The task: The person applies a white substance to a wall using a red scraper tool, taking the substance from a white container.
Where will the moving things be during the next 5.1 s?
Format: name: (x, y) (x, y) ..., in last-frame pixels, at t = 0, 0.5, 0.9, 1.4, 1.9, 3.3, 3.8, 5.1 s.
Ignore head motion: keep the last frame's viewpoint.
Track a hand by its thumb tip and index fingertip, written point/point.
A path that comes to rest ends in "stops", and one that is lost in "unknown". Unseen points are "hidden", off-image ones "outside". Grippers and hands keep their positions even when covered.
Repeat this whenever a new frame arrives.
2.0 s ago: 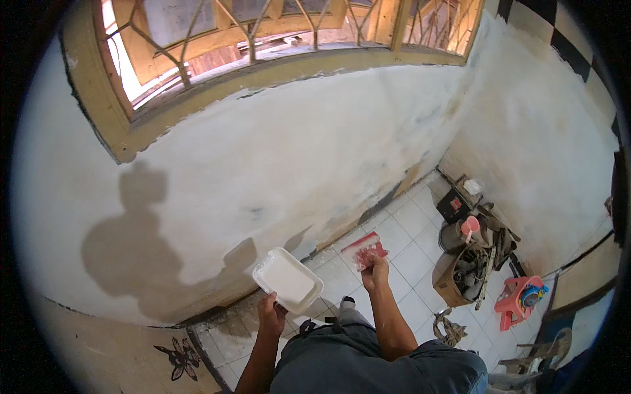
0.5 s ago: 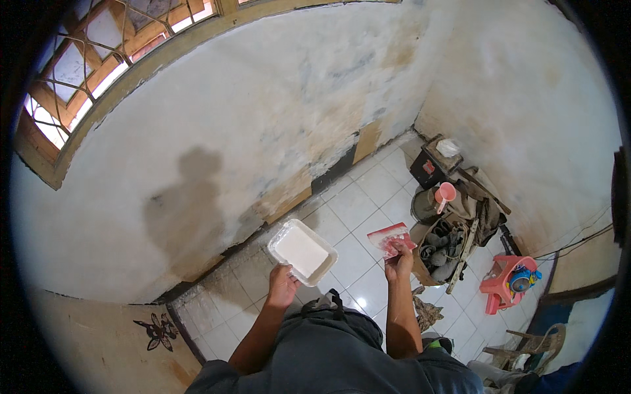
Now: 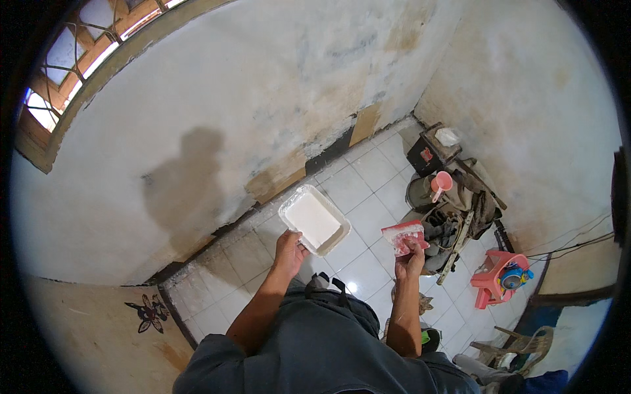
white rectangular container: (314, 220) (308, 211) (297, 195) (289, 186) (280, 184) (285, 171) stops
red plastic scraper: (405, 237) (330, 199) (298, 185) (287, 171) (302, 169) (263, 172) (260, 174) (257, 171)
left hand: (299, 234)/(301, 225) (303, 222)/(306, 214) (288, 204)/(292, 197) (277, 197)/(281, 191) (269, 195)/(273, 190) (273, 189)/(277, 183) stops
right hand: (412, 243)/(416, 234) (342, 194)/(346, 182) (304, 178)/(309, 170) (297, 163)/(298, 158) (314, 160)/(315, 157) (273, 188)/(270, 172) (268, 188)/(266, 172) (267, 190)/(262, 173)

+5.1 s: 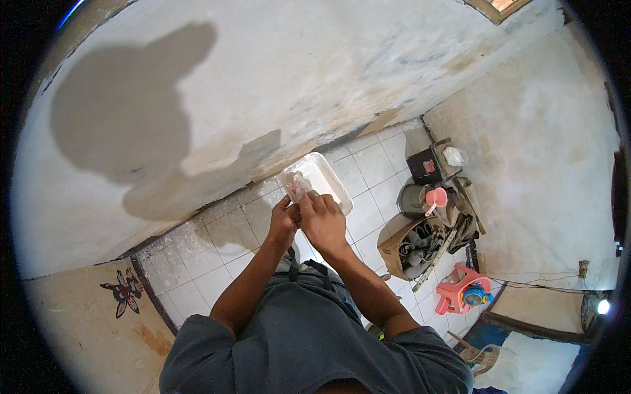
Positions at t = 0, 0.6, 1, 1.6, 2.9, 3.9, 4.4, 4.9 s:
white rectangular container: (317, 183) (308, 190) (317, 184) (305, 189) (321, 183) (312, 184) (306, 195) (303, 206)
red plastic scraper: (297, 186) (324, 175) (294, 188) (313, 178) (299, 185) (307, 185) (325, 191) (333, 209)
left hand: (301, 202)/(302, 193) (298, 204)/(301, 195) (297, 201)/(302, 193) (296, 206)/(298, 196) (304, 202)/(306, 194) (300, 207)/(301, 197) (297, 208)/(300, 198) (293, 219)/(295, 208)
right hand: (306, 212)/(304, 191) (327, 191)/(329, 178) (302, 216)/(299, 194) (320, 198)/(320, 185) (307, 211)/(304, 190) (313, 206)/(315, 195) (331, 204)/(329, 185) (350, 210)/(350, 207)

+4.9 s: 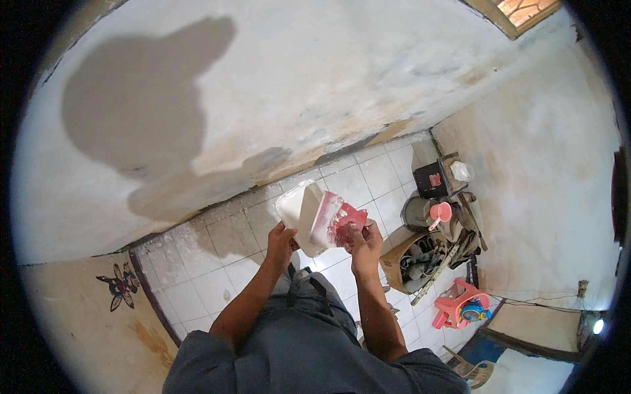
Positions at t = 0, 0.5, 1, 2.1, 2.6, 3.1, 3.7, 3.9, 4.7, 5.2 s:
white rectangular container: (306, 216) (287, 228) (276, 225) (272, 233) (270, 232) (258, 240) (249, 239) (246, 236) (255, 228) (261, 224)
red plastic scraper: (337, 222) (316, 227) (304, 185) (288, 172) (277, 177) (275, 191) (264, 223) (255, 228) (253, 226) (259, 222)
left hand: (295, 229)/(298, 218) (281, 242)/(281, 232) (269, 235)/(267, 229) (264, 243)/(262, 237) (263, 242)/(262, 236) (253, 251)/(251, 244) (241, 246)/(242, 241) (243, 243)/(244, 237) (250, 236)/(251, 230) (256, 232)/(257, 226)
right hand: (355, 224)/(355, 221) (327, 227)/(325, 219) (310, 189)/(308, 185) (290, 170)/(290, 167) (279, 177)/(279, 177) (277, 192)/(277, 192) (266, 229)/(270, 222) (261, 231)/(265, 229) (259, 224)/(261, 222) (269, 220)/(270, 219)

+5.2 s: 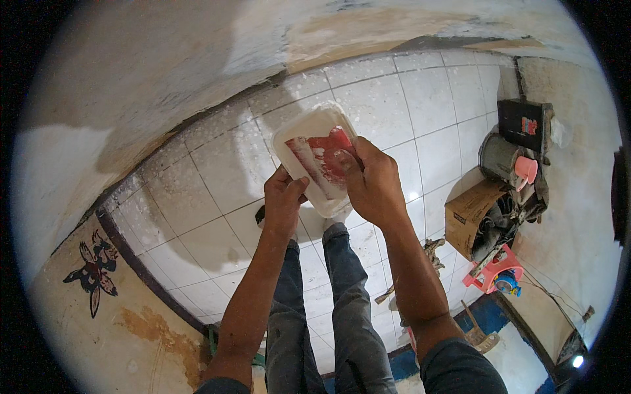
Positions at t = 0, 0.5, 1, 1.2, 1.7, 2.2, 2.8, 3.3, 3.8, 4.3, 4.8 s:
white rectangular container: (315, 158) (300, 156) (275, 155) (268, 166) (265, 181) (267, 185) (265, 191) (280, 185) (336, 161) (382, 128) (395, 114)
red plastic scraper: (320, 161) (345, 146) (333, 79) (324, 77) (333, 81) (316, 54) (311, 34) (322, 33) (361, 143) (419, 112) (413, 108)
left hand: (305, 178)/(304, 160) (291, 177)/(292, 157) (257, 179)/(255, 161) (250, 189)/(248, 171) (247, 202)/(247, 190) (250, 206)/(249, 192) (246, 215)/(246, 201) (260, 209)/(258, 200) (323, 177)/(322, 161) (370, 145)/(368, 130) (386, 128)/(384, 115)
right hand: (350, 157)/(351, 154) (374, 132)/(365, 142) (349, 90)/(345, 81) (330, 79)/(330, 75) (338, 88)/(339, 81) (328, 47)/(324, 45) (311, 31)/(314, 23) (319, 30)/(321, 31) (391, 155)/(389, 139) (437, 119)/(437, 99) (436, 113)/(434, 99)

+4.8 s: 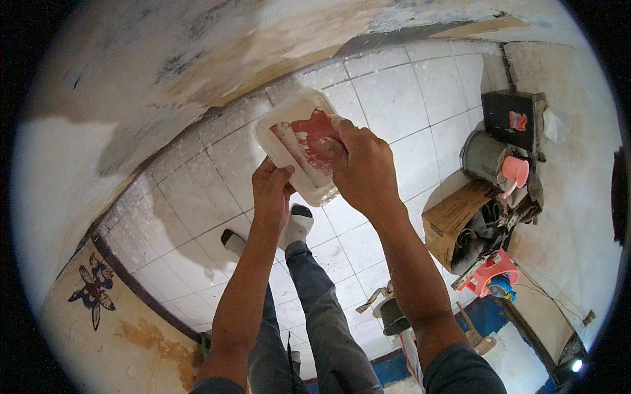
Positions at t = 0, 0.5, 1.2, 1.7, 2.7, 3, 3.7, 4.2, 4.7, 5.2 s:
white rectangular container: (303, 147) (291, 132) (281, 155) (276, 177) (264, 186) (273, 182) (276, 173) (267, 180) (261, 197) (246, 216)
red plastic scraper: (307, 144) (339, 117) (336, 55) (339, 71) (318, 69) (347, 62) (346, 36) (325, 33) (369, 147) (246, 222)
left hand: (289, 166)/(292, 149) (276, 152)/(280, 134) (264, 178)/(264, 162) (259, 200)/(260, 185) (249, 210)/(248, 193) (256, 204)/(254, 189) (256, 197)/(256, 183) (249, 205)/(247, 195) (244, 219)/(244, 207) (232, 232)/(235, 214)
right hand: (340, 144)/(337, 126) (367, 111)/(360, 106) (344, 53)/(340, 48) (347, 70)/(350, 68) (330, 82)/(328, 76) (347, 62)/(348, 56) (336, 45)/(346, 40) (309, 45)/(325, 37) (372, 170)/(377, 162) (268, 223)/(270, 210)

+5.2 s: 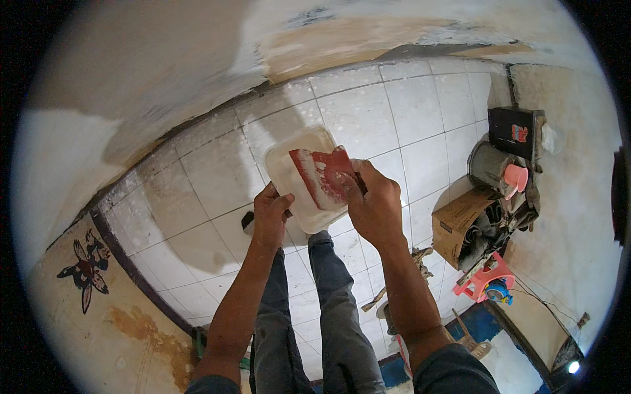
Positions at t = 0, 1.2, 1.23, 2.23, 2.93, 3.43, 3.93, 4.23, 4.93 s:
white rectangular container: (306, 180) (256, 168) (255, 167) (227, 182) (221, 187) (220, 189) (214, 193) (210, 195) (208, 209)
red plastic scraper: (323, 176) (294, 159) (297, 156) (306, 79) (313, 58) (298, 88) (289, 68) (301, 104) (261, 89)
left hand: (290, 195)/(292, 179) (237, 189)/(243, 172) (235, 188)/(241, 171) (211, 203)/(214, 187) (202, 208)/(204, 194) (200, 211)/(200, 197) (196, 217)/(196, 198) (192, 220)/(192, 200) (193, 232)/(193, 214)
right hand: (348, 177)/(350, 166) (320, 153)/(315, 154) (322, 150)/(318, 151) (314, 95)/(316, 89) (320, 70)/(328, 59) (301, 92)/(306, 85) (300, 95)/(309, 82) (304, 121)/(307, 113) (264, 91)/(264, 85)

